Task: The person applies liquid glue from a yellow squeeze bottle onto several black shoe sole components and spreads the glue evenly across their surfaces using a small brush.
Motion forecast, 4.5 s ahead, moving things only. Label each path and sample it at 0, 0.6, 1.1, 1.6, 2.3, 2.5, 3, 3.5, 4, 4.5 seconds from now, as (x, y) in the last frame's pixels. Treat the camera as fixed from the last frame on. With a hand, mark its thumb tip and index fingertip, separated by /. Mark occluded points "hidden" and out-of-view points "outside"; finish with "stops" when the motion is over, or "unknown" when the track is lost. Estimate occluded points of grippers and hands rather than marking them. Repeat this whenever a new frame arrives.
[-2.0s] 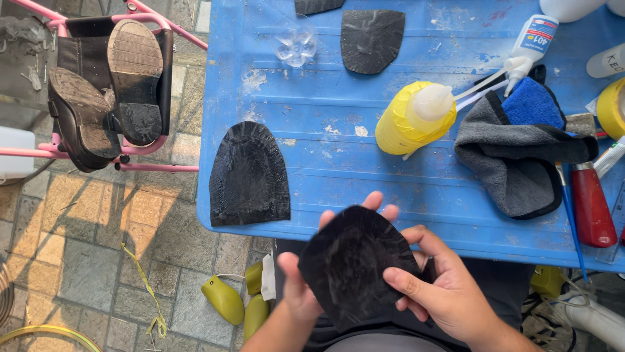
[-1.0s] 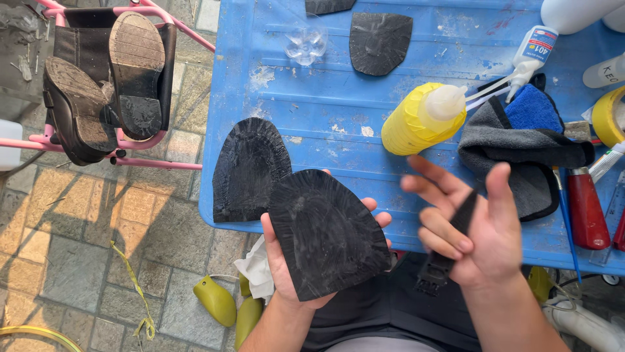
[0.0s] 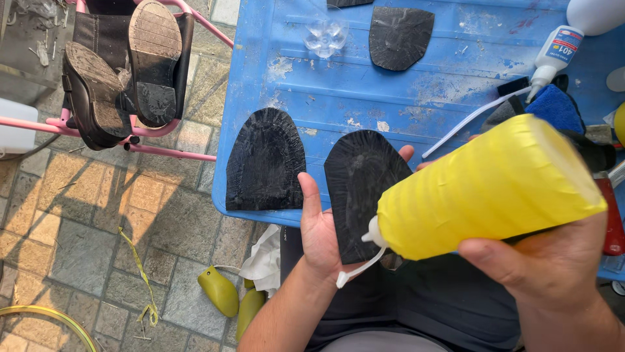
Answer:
black rubber half-sole: (365, 191) (363, 184) (363, 185) (361, 190) (390, 220) (390, 219) (384, 216) (372, 205) (372, 198) (380, 196)
yellow squeeze bottle: (483, 191) (444, 206) (437, 209) (440, 181) (464, 143) (469, 135) (513, 126) (527, 185) (531, 244) (478, 241)
left hand: (295, 172)/(386, 146) (290, 167)/(384, 139) (291, 168)/(386, 140) (301, 179)/(397, 179) (304, 185)/(405, 181) (302, 183)/(411, 177) (294, 186)/(396, 170) (279, 177)/(368, 140) (278, 175)/(376, 137) (293, 179)/(395, 145)
right hand: (465, 240)/(491, 151) (413, 261)/(459, 165) (404, 260)/(449, 166) (409, 228)/(460, 145) (423, 184)/(495, 119) (438, 179)/(505, 116) (473, 166)/(530, 104) (491, 210)/(532, 161) (491, 259)/(531, 208) (431, 256)/(493, 207)

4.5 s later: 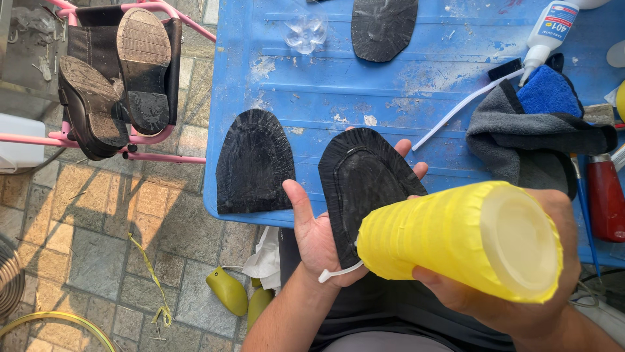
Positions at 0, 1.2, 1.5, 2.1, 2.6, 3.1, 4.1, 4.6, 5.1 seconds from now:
black rubber half-sole: (366, 193) (342, 245) (343, 243) (375, 251) (379, 251) (377, 246) (377, 233) (369, 223) (370, 224)
small black brush: hidden (432, 160) (429, 176) (497, 188) (449, 177) (463, 192) (481, 195) (511, 180) (513, 178)
yellow squeeze bottle: (457, 238) (431, 73) stops
left hand: (276, 181)/(379, 140) (250, 220)/(350, 188) (255, 219)/(350, 185) (302, 213)/(365, 181) (301, 212)/(370, 181) (304, 208)/(362, 176) (311, 205)/(349, 169) (302, 202)/(342, 163) (305, 199)/(347, 163)
right hand: (416, 253)/(477, 200) (469, 73)/(385, 109) (479, 80)/(397, 110) (498, 196)/(499, 169) (436, 190)/(450, 160) (448, 198)/(473, 193) (468, 196)/(492, 195) (484, 188)/(514, 185) (492, 182)/(517, 185)

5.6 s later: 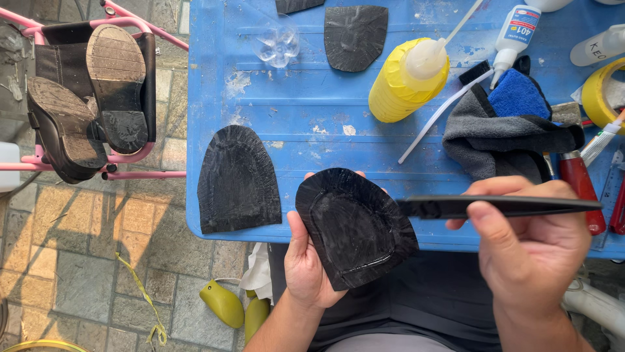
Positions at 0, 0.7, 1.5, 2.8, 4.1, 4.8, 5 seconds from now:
black rubber half-sole: (355, 230) (348, 223) (348, 215) (345, 196) (378, 220) (374, 226) (372, 222)
small black brush: (498, 206) (515, 218) (459, 272) (448, 283) (452, 275) (359, 231) (348, 256)
left hand: (290, 210)/(334, 174) (282, 208)/(322, 167) (278, 199)/(309, 151) (272, 190)/(301, 142) (270, 199)/(364, 159) (268, 208)/(365, 183) (264, 206)/(353, 178)
right hand: (476, 209)/(501, 209) (485, 221)/(520, 218) (469, 293)/(455, 269) (447, 290)/(433, 270) (439, 286)/(432, 249) (369, 246)/(349, 209) (367, 266)/(346, 234)

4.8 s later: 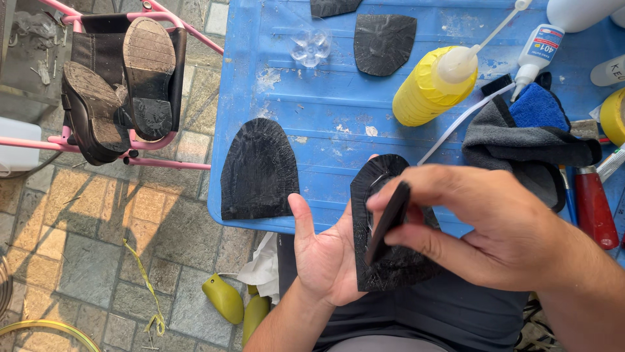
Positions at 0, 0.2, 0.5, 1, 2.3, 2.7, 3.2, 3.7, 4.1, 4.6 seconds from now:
black rubber half-sole: (393, 225) (392, 219) (399, 229) (399, 237) (402, 253) (401, 253) (401, 253) (404, 253) (398, 242) (389, 230)
small black brush: (388, 222) (371, 248) (422, 193) (408, 206) (392, 206) (411, 181) (475, 175) (471, 168) (449, 250) (464, 290)
left hand: (288, 199)/(386, 182) (285, 197)/(377, 175) (290, 198)/(381, 170) (296, 200)/(387, 174) (307, 204)/(408, 206) (301, 204)/(403, 199) (296, 203)/(395, 193) (295, 204)/(390, 188) (286, 203)/(378, 180) (280, 198)/(367, 172)
right hand: (396, 237)/(381, 199) (389, 260)/(372, 226) (419, 216)/(417, 168) (403, 226)/(407, 179) (398, 219)/(375, 175) (421, 196)/(414, 157) (456, 183)/(483, 144) (460, 177)/(501, 145) (445, 259)/(467, 236) (473, 299)/(470, 275)

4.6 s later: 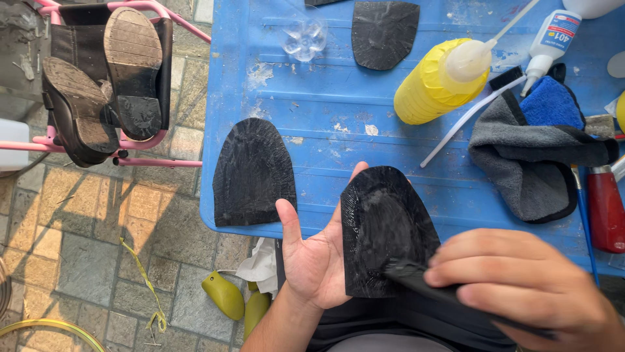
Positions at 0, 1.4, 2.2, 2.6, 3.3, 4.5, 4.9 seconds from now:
black rubber half-sole: (388, 232) (334, 211) (357, 204) (358, 204) (373, 212) (373, 210) (359, 220)
small black brush: (467, 298) (428, 171) hidden hidden hidden (526, 215) (451, 191)
yellow squeeze bottle: (441, 81) (419, 98) (476, 207) (458, 207) (463, 181) (529, 149) (456, 107)
left hand: (274, 200)/(364, 171) (216, 239)/(308, 179) (248, 214)/(337, 169) (248, 213)/(340, 170) (254, 215)/(345, 175) (250, 220)/(338, 174) (240, 230)/(327, 182)
right hand: (475, 306)/(473, 284) (472, 87)/(417, 101) (446, 249)/(491, 161) (430, 246)/(473, 171) (430, 219)/(480, 145) (514, 180)/(505, 165) (485, 101)/(429, 113)

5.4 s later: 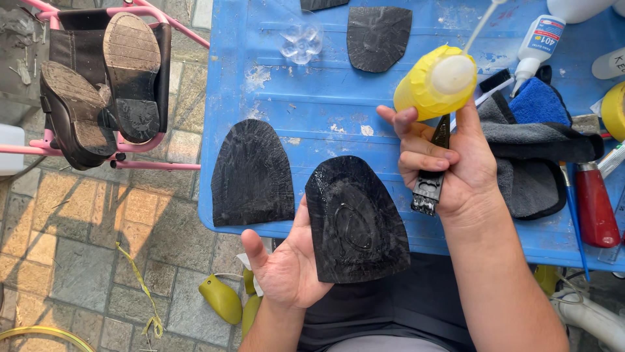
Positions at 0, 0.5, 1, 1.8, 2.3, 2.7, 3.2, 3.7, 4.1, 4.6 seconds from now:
black rubber half-sole: (355, 221) (356, 221) (380, 232) (382, 231) (386, 231) (377, 220) (373, 212) (368, 205) (361, 203) (363, 205)
small black brush: (434, 166) (468, 211) (491, 208) (479, 196) (466, 201) (491, 208) (505, 242) (423, 281) (444, 292) (414, 293)
left hand: (241, 232)/(324, 181) (245, 232)/(325, 180) (269, 234)/(353, 190) (264, 233)/(350, 190) (265, 240)/(350, 190) (262, 239)/(341, 182) (259, 249)/(338, 182) (258, 256)/(337, 178) (257, 254)/(333, 175) (262, 264)/(338, 175)
right hand: (466, 81)/(381, 110) (530, 141)/(467, 163) (475, 224)/(492, 191) (460, 204)/(483, 181) (461, 205)/(483, 180) (469, 217)/(496, 191) (490, 223)/(532, 206) (449, 307)/(430, 281) (423, 286)/(431, 270) (396, 276)/(405, 257)

